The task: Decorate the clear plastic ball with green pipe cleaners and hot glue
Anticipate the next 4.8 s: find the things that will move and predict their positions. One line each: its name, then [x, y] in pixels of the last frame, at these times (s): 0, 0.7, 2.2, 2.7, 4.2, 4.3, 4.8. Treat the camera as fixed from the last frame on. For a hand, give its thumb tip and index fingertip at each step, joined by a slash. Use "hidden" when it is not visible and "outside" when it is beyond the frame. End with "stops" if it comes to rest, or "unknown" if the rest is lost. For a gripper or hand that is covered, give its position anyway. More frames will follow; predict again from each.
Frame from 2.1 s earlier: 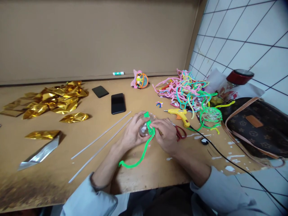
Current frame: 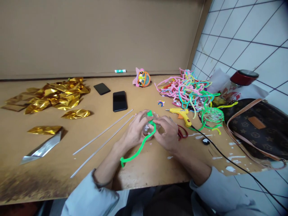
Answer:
long green pipe cleaner: [143, 145] [163, 161] [145, 145] [147, 163] [140, 153] stops
right hand: [153, 125]/[151, 123] [158, 128]/[155, 127] [153, 130]/[154, 131] [149, 133]/[152, 131] [162, 126]/[155, 109] [161, 126]/[155, 109] [162, 126]/[158, 106]

